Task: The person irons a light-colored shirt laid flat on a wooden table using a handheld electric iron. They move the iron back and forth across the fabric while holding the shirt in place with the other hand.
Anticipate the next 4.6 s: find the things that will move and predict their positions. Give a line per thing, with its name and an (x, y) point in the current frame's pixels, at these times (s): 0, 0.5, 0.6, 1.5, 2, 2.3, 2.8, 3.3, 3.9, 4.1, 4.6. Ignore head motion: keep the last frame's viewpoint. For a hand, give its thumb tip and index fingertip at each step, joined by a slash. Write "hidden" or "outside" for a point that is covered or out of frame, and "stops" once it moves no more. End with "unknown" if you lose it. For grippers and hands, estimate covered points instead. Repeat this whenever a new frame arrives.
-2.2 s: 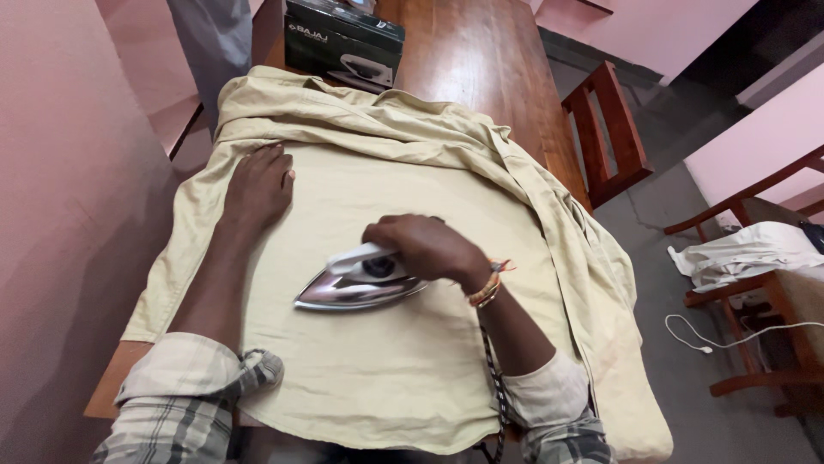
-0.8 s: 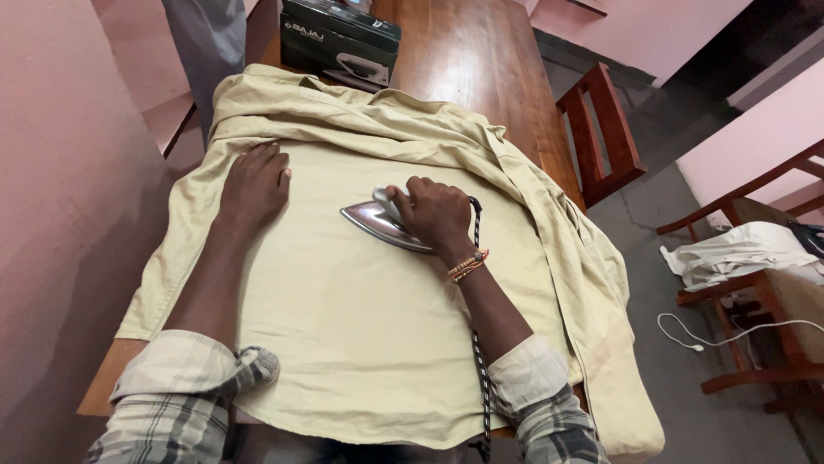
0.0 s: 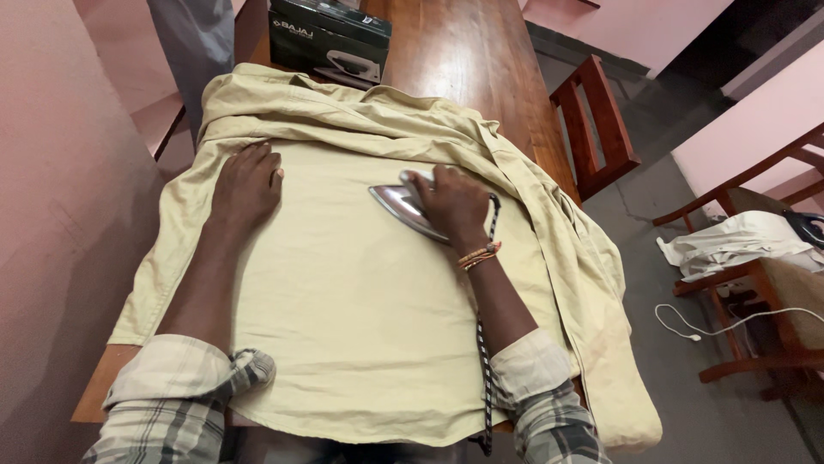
white and chrome electric iron: (422, 209) (477, 202) (476, 202) (371, 246) (293, 101) (217, 43) (251, 176) (289, 232) (281, 219) (290, 231) (309, 233)
left hand: (279, 171)/(276, 157) (279, 169)/(276, 156) (278, 169)/(275, 156) (290, 145)/(295, 138) (299, 136)/(263, 29) (241, 31)/(230, 0) (253, 166)/(259, 121) (304, 206)/(293, 203) (295, 189)/(283, 180) (311, 208)/(302, 190) (327, 218)/(332, 208)
right hand: (410, 175)/(438, 185) (473, 162)/(496, 181) (474, 162)/(495, 181) (373, 195)/(360, 214) (295, 24)/(284, 47) (247, 14)/outside (394, 158)/(388, 164) (408, 196)/(410, 194) (407, 205)/(408, 199) (411, 202)/(412, 196) (413, 202)/(413, 198)

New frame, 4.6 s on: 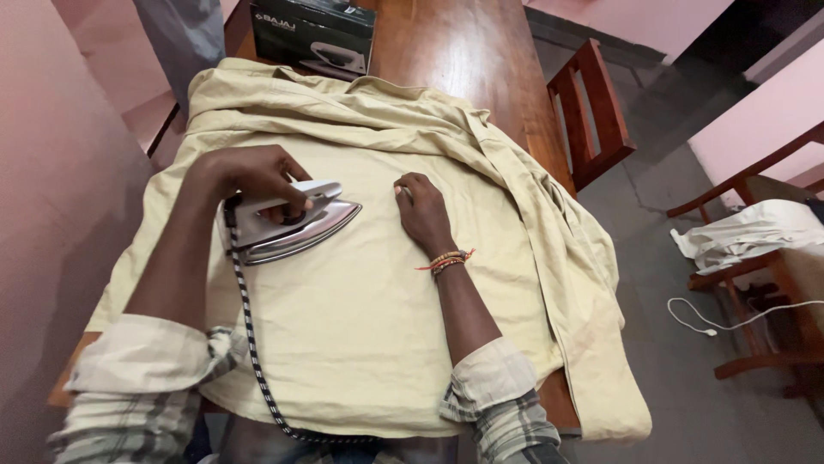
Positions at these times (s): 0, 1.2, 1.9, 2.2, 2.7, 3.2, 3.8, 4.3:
white and chrome electric iron: (290, 222) (284, 199) (242, 228) (235, 265) (310, 259) (226, 258) (231, 211) (202, 246)
left hand: (305, 206)/(314, 197) (291, 181)/(295, 152) (271, 193)/(242, 209) (267, 237)/(239, 242) (343, 233)/(312, 238) (249, 214)/(225, 230) (244, 159)/(227, 192) (220, 194)/(197, 222)
right hand: (398, 190)/(398, 186) (435, 189)/(446, 174) stops

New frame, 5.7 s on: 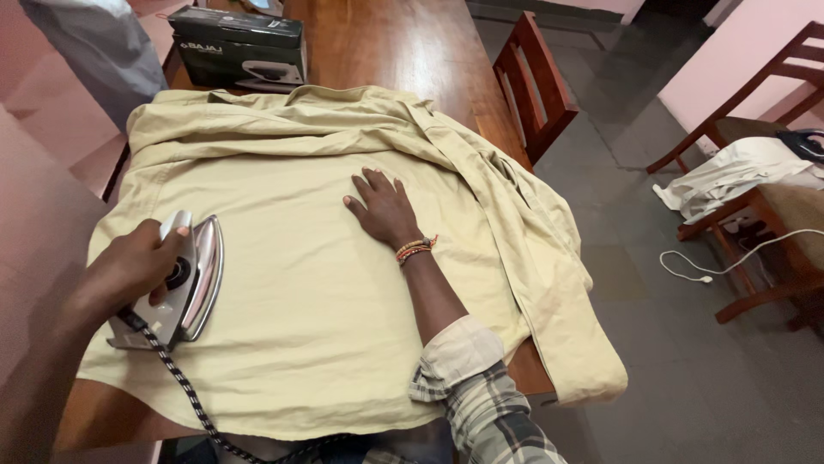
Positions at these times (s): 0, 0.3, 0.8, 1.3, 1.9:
white and chrome electric iron: (174, 281) (188, 283) (250, 249) (229, 269) (282, 253)
left hand: (185, 229)/(167, 259) (205, 230)/(190, 257) (269, 201)/(251, 221) (246, 218)/(227, 242) (287, 209)/(286, 226)

